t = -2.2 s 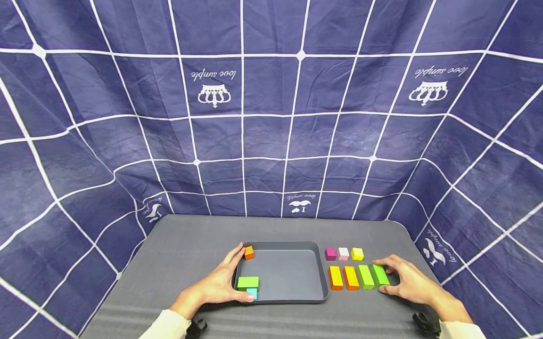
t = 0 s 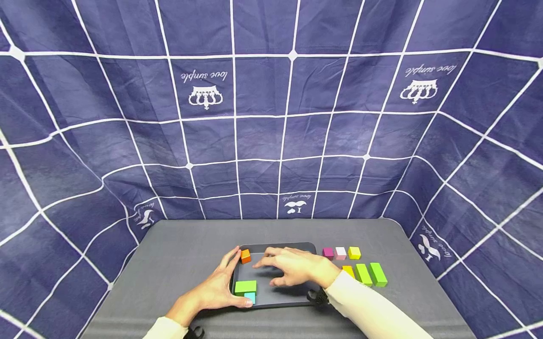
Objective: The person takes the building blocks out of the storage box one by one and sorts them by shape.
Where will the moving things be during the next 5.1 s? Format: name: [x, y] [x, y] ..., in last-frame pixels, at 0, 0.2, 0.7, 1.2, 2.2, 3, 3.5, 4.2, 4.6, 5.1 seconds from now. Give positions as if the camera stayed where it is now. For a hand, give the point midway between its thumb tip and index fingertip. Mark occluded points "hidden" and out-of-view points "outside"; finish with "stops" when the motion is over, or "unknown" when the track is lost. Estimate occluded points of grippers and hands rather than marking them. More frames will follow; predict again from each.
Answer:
green rectangular block: [246, 287] [246, 287] [245, 287] [249, 285] [257, 280] [257, 279] [257, 279] [261, 276] [267, 271] [275, 264]
right hand: [258, 280] [249, 284] [240, 293] [244, 291] [253, 286] [252, 285] [251, 286] [255, 281] [261, 274] [270, 268]

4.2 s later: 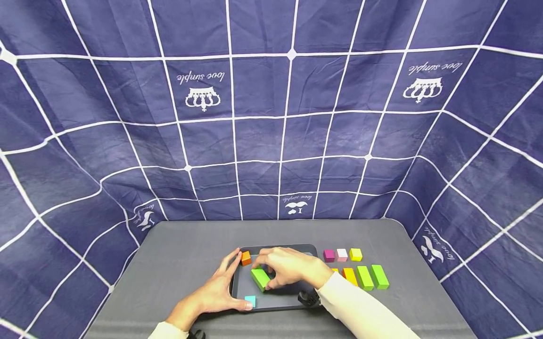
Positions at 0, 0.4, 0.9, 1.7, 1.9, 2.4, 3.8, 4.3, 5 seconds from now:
green rectangular block: [260, 279] [267, 274] [275, 268] [292, 260] [298, 259] [312, 257] [365, 263] [385, 269] [393, 275]
right hand: [255, 284] [261, 277] [270, 271] [288, 263] [293, 262] [310, 261] [364, 266] [386, 272] [394, 280]

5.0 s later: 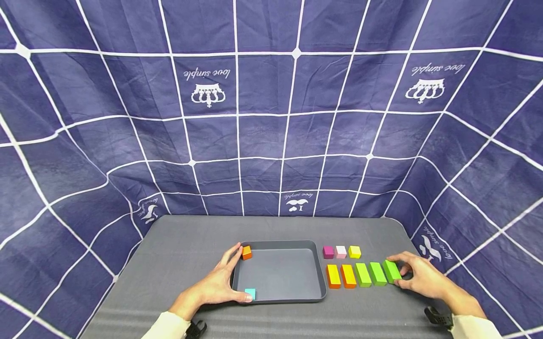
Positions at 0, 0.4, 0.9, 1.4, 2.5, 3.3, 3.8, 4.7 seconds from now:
orange cube: [247, 252] [247, 252] [247, 252] [247, 252] [247, 252] [247, 252] [248, 254] [257, 263]
right hand: [392, 277] [391, 279] [386, 273] [363, 268] [279, 260] [245, 264] [242, 264] [250, 269]

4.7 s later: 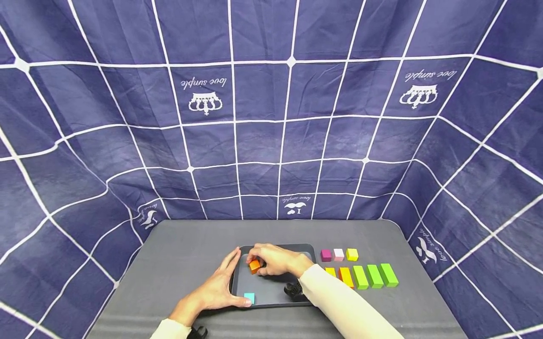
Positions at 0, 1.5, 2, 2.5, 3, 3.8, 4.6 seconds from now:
orange cube: [255, 266] [271, 262] [286, 258] [300, 249] [316, 241] [346, 235] [359, 241]
right hand: [249, 273] [264, 266] [280, 262] [295, 252] [314, 244] [345, 239] [358, 243]

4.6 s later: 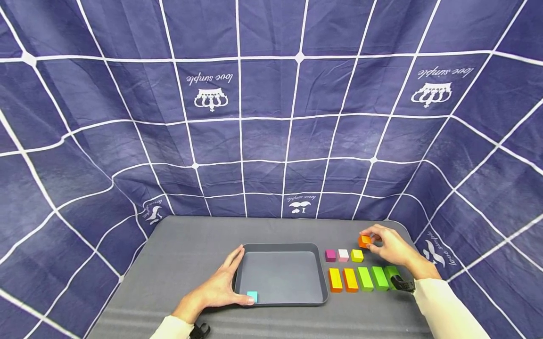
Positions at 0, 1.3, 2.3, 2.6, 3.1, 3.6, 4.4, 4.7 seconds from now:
orange cube: [365, 242] [371, 255] stops
right hand: [364, 244] [371, 259] [342, 253] [321, 260] [291, 271] [264, 286] [248, 305] [249, 304]

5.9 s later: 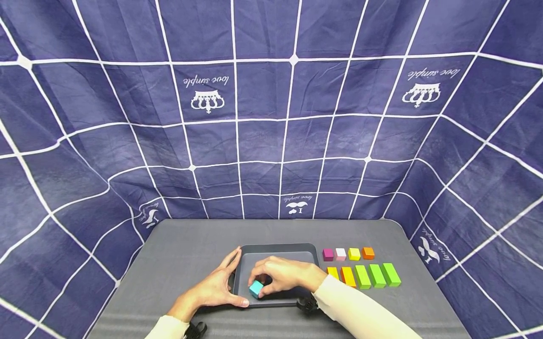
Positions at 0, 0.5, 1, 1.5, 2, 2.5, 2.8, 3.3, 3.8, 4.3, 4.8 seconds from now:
light blue cube: [256, 288] [264, 281] [282, 273] [302, 264] [322, 254] [339, 249] [348, 246] [362, 244] [375, 244] [381, 248] [382, 252]
right hand: [251, 297] [259, 289] [276, 281] [297, 269] [319, 260] [337, 254] [346, 250] [360, 248] [373, 248] [380, 252] [381, 257]

